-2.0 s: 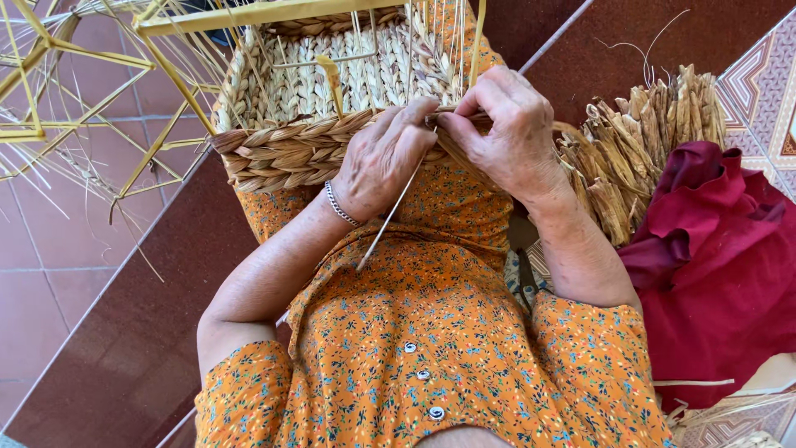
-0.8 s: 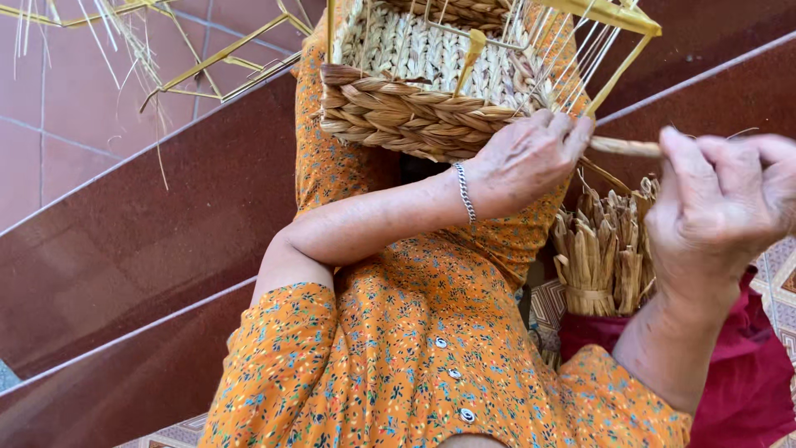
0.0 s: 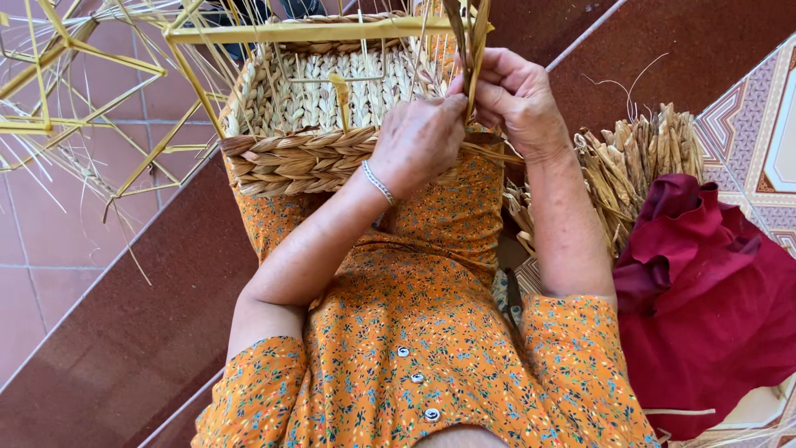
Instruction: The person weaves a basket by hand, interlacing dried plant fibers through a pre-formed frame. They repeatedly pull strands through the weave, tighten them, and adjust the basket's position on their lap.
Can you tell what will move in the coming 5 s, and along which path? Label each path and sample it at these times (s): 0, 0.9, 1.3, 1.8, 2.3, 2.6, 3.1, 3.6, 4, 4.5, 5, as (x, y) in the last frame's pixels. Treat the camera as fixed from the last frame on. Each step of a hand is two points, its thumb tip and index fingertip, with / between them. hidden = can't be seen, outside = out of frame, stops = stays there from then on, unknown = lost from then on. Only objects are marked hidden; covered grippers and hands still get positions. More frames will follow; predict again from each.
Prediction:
rectangular woven basket on yellow frame: (354, 100) (324, 100) (242, 42) (237, 29) (370, 17) (355, 11) outside outside outside outside outside
dried fiber weaving strands: (470, 56) (496, 114) (308, 86) (282, 115) (314, 115) (303, 118) (251, 85) (256, 64) (268, 70) (259, 81) (252, 116)
left hand: (452, 121)/(459, 109) (446, 102)/(425, 116) (183, 30)/(176, 78) (144, 46)/(136, 80) (209, 50)/(201, 69) (228, 57)/(229, 74) (230, 34)/(239, 58) (215, 25)/(234, 65) (226, 47)/(210, 39) (225, 43)/(233, 31) (237, 95)/(222, 89)
right hand: (475, 81)/(464, 60) (590, 87)/(578, 82) (461, 11)/(455, 3) outside outside outside (253, 106)/(258, 78) (189, 20)/(185, 16) (277, 26)/(283, 20) outside (217, 34)/(215, 24)

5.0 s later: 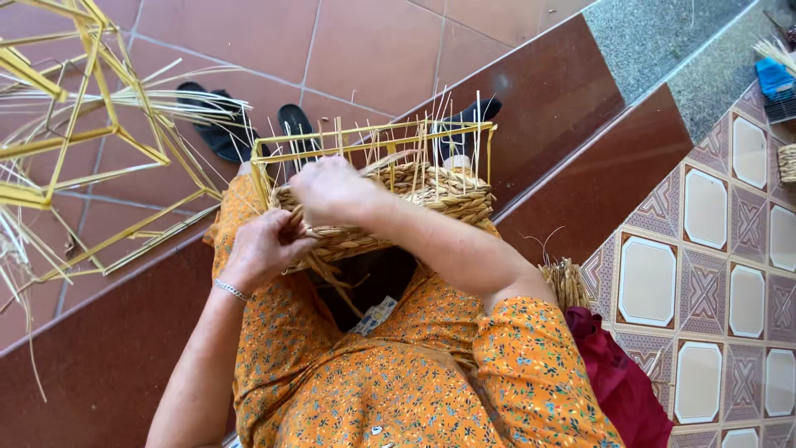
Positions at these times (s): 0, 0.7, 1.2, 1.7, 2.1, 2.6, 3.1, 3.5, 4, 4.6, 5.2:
rectangular woven basket on yellow frame: (386, 193) (380, 195) (380, 195) (380, 196) (381, 195) (390, 174) (384, 172) stops
dried fiber weaving strands: (321, 259) (309, 253) (305, 263) (335, 234) (342, 233) (323, 207) (333, 194) (351, 200) (353, 203) (339, 210) (348, 205)
left hand: (310, 241)/(293, 233) (284, 234)/(288, 224) (284, 216)/(280, 213) (291, 221)/(288, 222) (291, 213)/(291, 215) (305, 194)/(300, 190) (304, 189)/(283, 161) (313, 188)/(318, 183) (334, 193)/(321, 189) (315, 205)/(311, 201) (321, 192)/(325, 184)
right hand: (318, 202)/(317, 194) (290, 224)/(305, 219) (302, 229)/(316, 225) (311, 239)/(314, 240) (314, 240)/(313, 237) (330, 211)/(325, 200) (343, 193)/(349, 189) (344, 176)/(352, 175) (347, 183)/(357, 187) (334, 193)/(351, 190) (345, 208)/(349, 203)

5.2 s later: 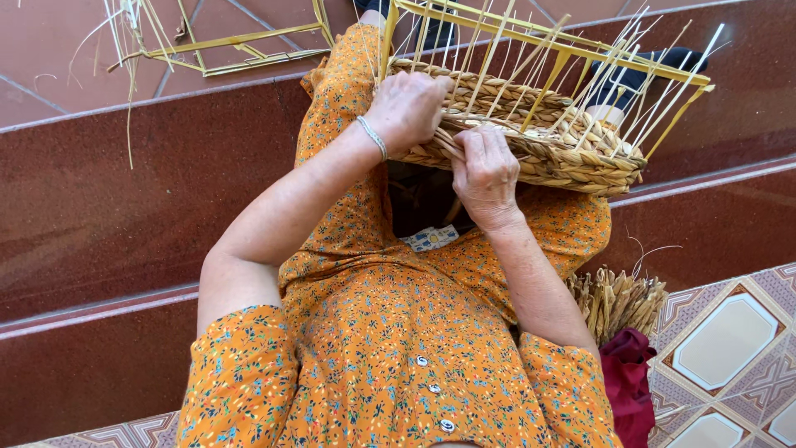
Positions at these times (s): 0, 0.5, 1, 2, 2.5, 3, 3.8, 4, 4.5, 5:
rectangular woven basket on yellow frame: (512, 118) (513, 115) (514, 114) (481, 152) (494, 148) (539, 147) (540, 111) stops
dried fiber weaving strands: (454, 134) (451, 123) (487, 154) (442, 168) (450, 165) (491, 166) (487, 127) (493, 138) (501, 131) (523, 158)
left hand: (431, 103)/(440, 96) (430, 133)/(451, 102) (464, 121)/(459, 104) (396, 125)/(401, 116) (404, 124)/(405, 119) (439, 134)/(443, 129) (473, 106)/(472, 80) (471, 101)/(482, 65) (470, 123)/(501, 100) (505, 115)/(508, 98)
right hand: (451, 139)/(460, 135) (467, 122)/(466, 108) (474, 120)/(478, 126) (645, 286)/(646, 286) (636, 326)/(641, 328) (592, 183)/(602, 190) (494, 125)/(503, 120) (481, 158)/(508, 144) (522, 141)/(523, 129) (526, 123)/(529, 117)

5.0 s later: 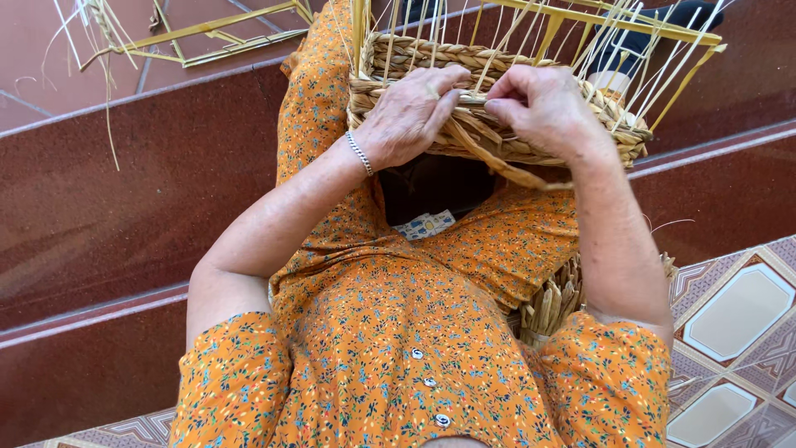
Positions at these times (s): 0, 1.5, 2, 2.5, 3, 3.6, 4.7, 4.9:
rectangular woven basket on yellow frame: (498, 93) (498, 102) (493, 98) (497, 105) stops
dried fiber weaving strands: (485, 143) (479, 123) (492, 117) (506, 109) (518, 94) (509, 87) (477, 140) (486, 139)
left hand: (461, 98)/(464, 80) (447, 119)/(479, 93) (458, 140)/(474, 106) (466, 117)/(473, 103) (458, 115)/(473, 92) (449, 115)/(461, 85) (454, 120)/(454, 114) (453, 95)/(459, 53)
right hand: (488, 105)/(492, 98) (503, 131)/(503, 114) (515, 115)/(512, 116) (533, 107)/(554, 106) (470, 148)/(483, 145) (465, 140)/(476, 116) (479, 112)/(503, 120) (516, 140)/(524, 139)

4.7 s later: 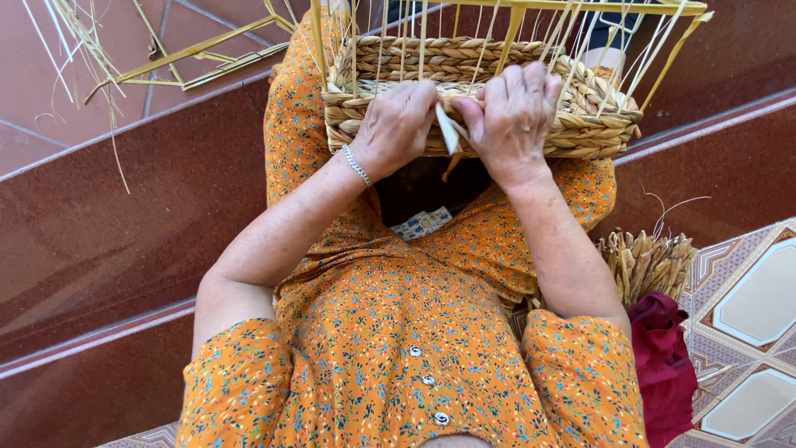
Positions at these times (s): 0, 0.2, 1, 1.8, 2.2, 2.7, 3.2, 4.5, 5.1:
rectangular woven basket on yellow frame: (479, 90) (480, 91) (479, 91) (483, 94) (483, 97) (470, 122) (464, 124) (504, 91) (497, 88)
dried fiber weaving strands: (460, 124) (470, 123) (474, 118) (484, 112) (472, 124) (491, 152) (474, 146) (580, 123) (538, 110)
single dried fiber strand: hidden hidden hidden hidden hidden hidden (648, 283) (624, 159) (633, 147)
left hand: (435, 107)/(432, 100) (432, 82)/(432, 36) (450, 104)/(473, 81) (466, 111)/(464, 100) (456, 104)/(455, 97) (431, 118)/(430, 119) (410, 109)/(409, 113) (465, 122)/(467, 118) (469, 90)/(497, 64)
right hand: (460, 96)/(485, 101) (501, 120)/(510, 119) (484, 136)/(486, 114) (487, 97)/(499, 97) (477, 111)/(503, 120) (599, 194)/(607, 197) (644, 289)/(654, 293) (478, 105)/(503, 103) (523, 130)/(531, 124)

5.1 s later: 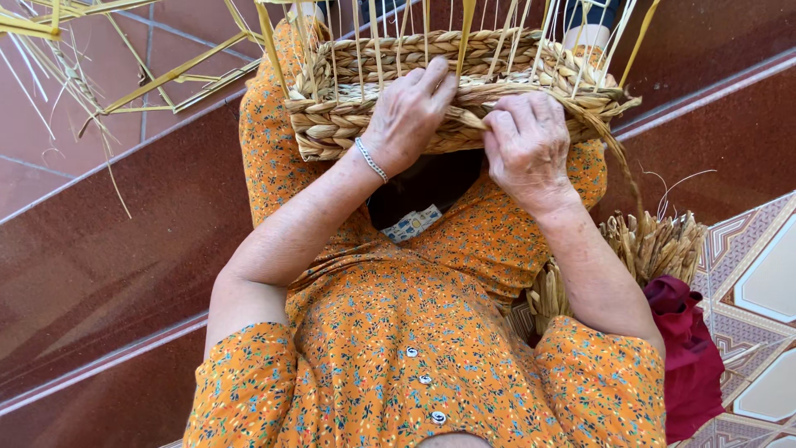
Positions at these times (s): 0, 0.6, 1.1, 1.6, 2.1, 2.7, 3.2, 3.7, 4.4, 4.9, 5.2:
rectangular woven basket on yellow frame: (454, 85) (450, 90) (454, 83) (451, 78) (454, 81) (436, 75) (424, 100) (429, 111) (423, 105) stops
dried fiber weaving strands: (498, 102) (550, 124) (516, 23) (529, 30) (530, 40) (471, 89) (458, 130) (511, 156) (502, 152) (549, 122) (493, 153)
left hand: (431, 88)/(452, 61) (436, 113)/(449, 94) (450, 69)/(436, 58) (452, 79)/(438, 87) (313, 107)/(292, 77) (267, 53)/(267, 75) (258, 68)/(255, 88) (330, 76)/(322, 59) (447, 133)/(444, 125) (438, 155)/(441, 135) (467, 121)/(468, 104)
right hand: (485, 124)/(490, 118) (689, 134)/(712, 119) (476, 66)/(470, 55) (464, 60)/(452, 33) (487, 78)/(477, 65) (494, 95)/(484, 78) (502, 149)/(491, 155) (633, 171)/(600, 164) (489, 159)/(494, 155) (476, 111)/(478, 109) (497, 127)/(497, 120)

